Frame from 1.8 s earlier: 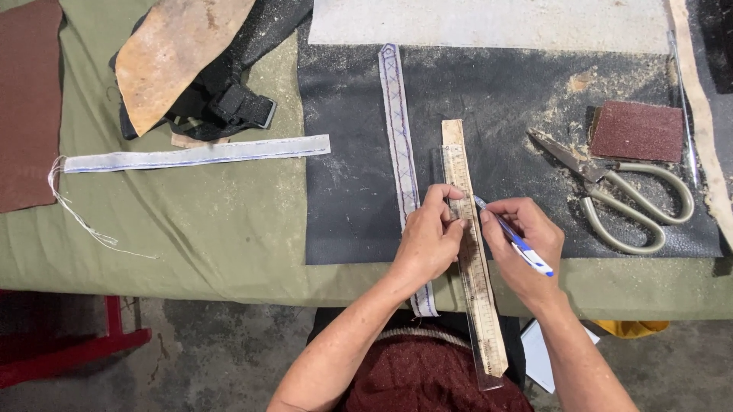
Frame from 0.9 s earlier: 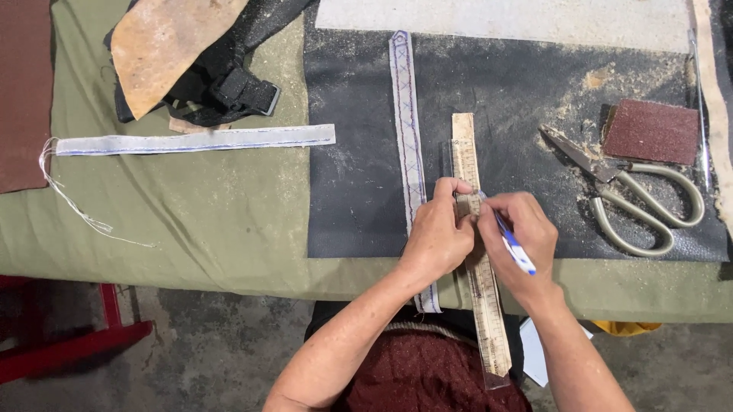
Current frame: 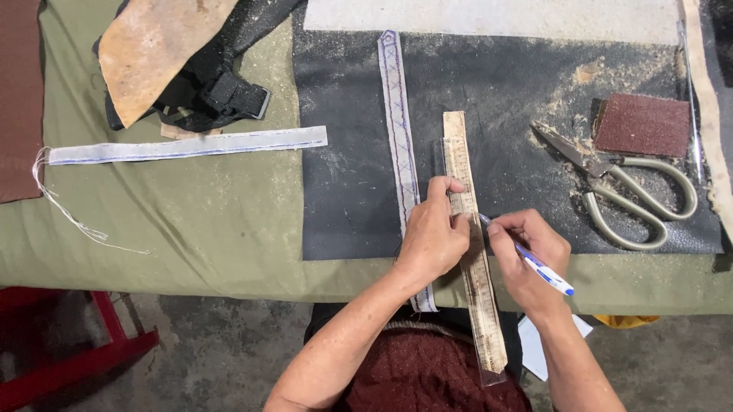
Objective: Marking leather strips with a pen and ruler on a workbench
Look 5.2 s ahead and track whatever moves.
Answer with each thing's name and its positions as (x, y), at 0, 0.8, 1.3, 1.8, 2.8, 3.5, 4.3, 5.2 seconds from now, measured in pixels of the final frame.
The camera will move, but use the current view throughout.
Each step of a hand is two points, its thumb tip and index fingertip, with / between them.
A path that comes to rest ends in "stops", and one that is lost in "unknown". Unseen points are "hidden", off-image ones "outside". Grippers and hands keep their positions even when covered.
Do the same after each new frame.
blue and white pen: (528, 256) (516, 262) (526, 279) (530, 282) (529, 304) (517, 346) (515, 311) (525, 261)
clear plastic ruler: (471, 262) (470, 263) (470, 263) (470, 264) (469, 263) (396, 266) (443, 283) (467, 258)
tan leather strip with a pointed end: (472, 243) (472, 243) (472, 243) (472, 243) (472, 243) (475, 234) (472, 175) (472, 175)
left hand: (465, 222)/(460, 193) (465, 222)/(461, 193) (464, 222)/(460, 194) (466, 231)/(463, 206) (469, 230)/(467, 207) (395, 240)/(390, 227) (442, 240)/(445, 230) (469, 215)/(467, 212)
right hand: (497, 224)/(495, 227) (488, 225)/(486, 230) (492, 241)/(490, 247) (502, 247)/(500, 249) (498, 266)/(497, 271) (485, 319)/(494, 326) (499, 282)/(500, 271) (501, 225)/(505, 232)

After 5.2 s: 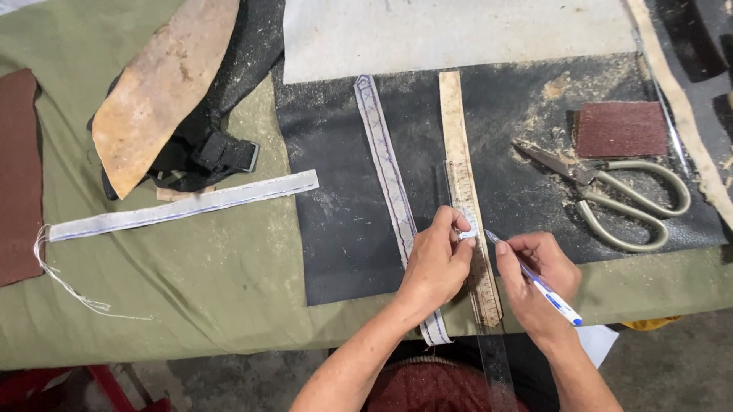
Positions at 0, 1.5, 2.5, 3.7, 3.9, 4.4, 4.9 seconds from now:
blue and white pen: (534, 278) (522, 253) (529, 282) (538, 310) (531, 311) (526, 312) (558, 353)
left hand: (469, 239)/(466, 236) (464, 239)/(466, 232) (465, 238)/(464, 233) (468, 247)/(465, 240) (468, 248)/(467, 242) (467, 249)/(470, 242) (475, 271)/(475, 252)
right hand: (503, 245)/(509, 251) (487, 222)/(494, 229) (496, 249)/(500, 256) (505, 273)/(510, 280) (502, 275)/(504, 279) (499, 275)/(503, 282) (521, 308)/(525, 317)

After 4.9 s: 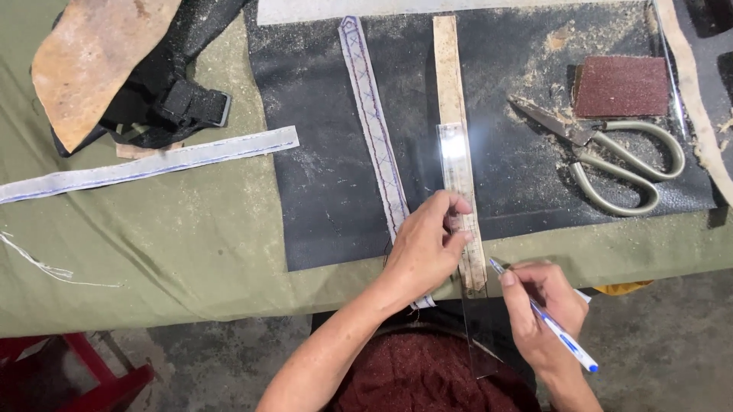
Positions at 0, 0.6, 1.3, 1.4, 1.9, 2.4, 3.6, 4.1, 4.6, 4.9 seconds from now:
blue and white pen: (544, 316) (525, 300) (521, 302) (521, 308) (532, 326) (525, 314) (545, 336) (505, 252) (484, 235) (588, 271)
clear plastic ruler: (467, 251) (466, 250) (463, 248) (464, 249) (464, 249) (464, 249) (463, 251) (374, 251) (342, 266) (435, 268)
tan leather strip with a pointed end: (457, 157) (457, 157) (457, 157) (457, 157) (457, 157) (457, 157) (457, 157) (460, 162) (438, 144) (444, 176)
left hand: (465, 236)/(465, 215) (465, 236)/(463, 215) (465, 235)/(463, 214) (464, 236)/(464, 216) (464, 236)/(464, 215) (463, 237)/(465, 214) (462, 237)/(462, 217) (377, 238)/(374, 222) (331, 260)/(325, 247) (437, 237)/(435, 226)
right hand: (509, 273)/(513, 281) (496, 259)/(498, 267) (492, 261)/(495, 269) (493, 265)/(495, 274) (500, 281)/(503, 289) (495, 271)/(499, 278) (511, 292)/(514, 297) (470, 231)/(493, 218) (461, 214)/(472, 213) (568, 232)/(552, 218)

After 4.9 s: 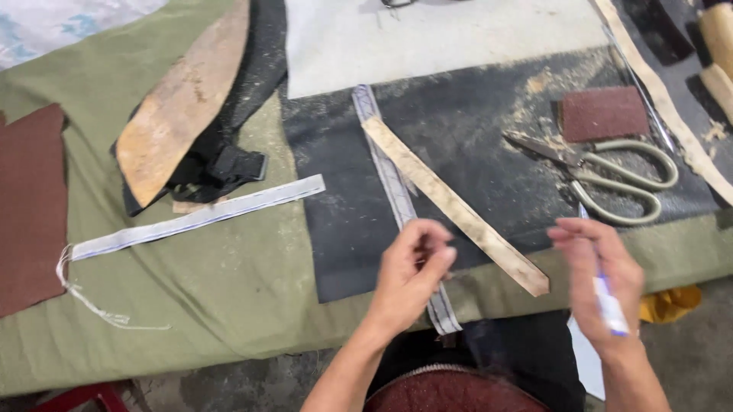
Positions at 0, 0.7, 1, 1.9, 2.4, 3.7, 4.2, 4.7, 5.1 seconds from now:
blue and white pen: (600, 275) (610, 350) (604, 347) (590, 354) (615, 373) (515, 308) (665, 372) (604, 335) (594, 328)
clear plastic ruler: (452, 280) (539, 279) (540, 279) (539, 279) (530, 274) (384, 257) (526, 277) (533, 279) (533, 278)
tan leather strip with a pointed end: (454, 208) (454, 208) (454, 208) (454, 208) (454, 208) (417, 279) (431, 278) stops
left hand: (450, 252)/(448, 243) (541, 261)/(542, 246) (540, 262)/(545, 249) (537, 260)/(547, 249) (532, 259)/(541, 250) (406, 254)/(403, 217) (535, 236)/(535, 224) (544, 242)/(538, 233) (542, 241)/(536, 231)
right hand: (573, 239)/(557, 230) (572, 302)/(574, 306) (568, 300)/(570, 305) (560, 299)/(561, 310) (589, 319)/(577, 313) (477, 287)/(483, 277) (636, 310)/(598, 290) (571, 288)/(571, 291) (563, 282)/(565, 288)

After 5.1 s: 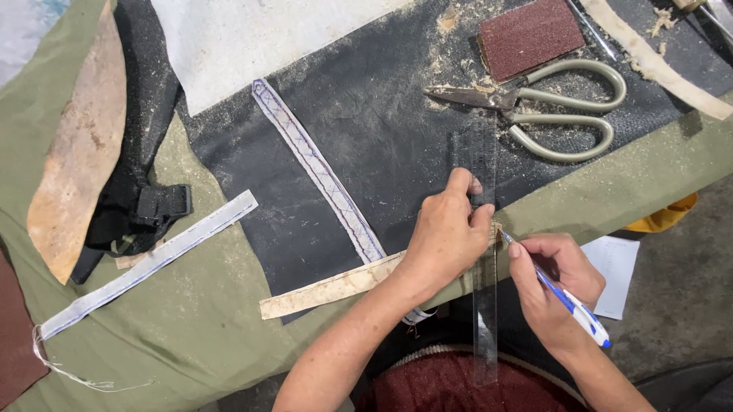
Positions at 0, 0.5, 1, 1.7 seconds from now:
blue and white pen: (557, 288) (550, 296) (543, 304) (576, 328)
clear plastic ruler: (484, 250) (485, 247) (484, 247) (373, 235)
left hand: (485, 207)/(477, 197) (488, 206)/(478, 195) (488, 207)/(476, 197) (392, 213)/(396, 207)
right hand: (517, 245)/(522, 251) (514, 247)/(517, 254) (510, 250)/(513, 261) (546, 286)/(534, 275)

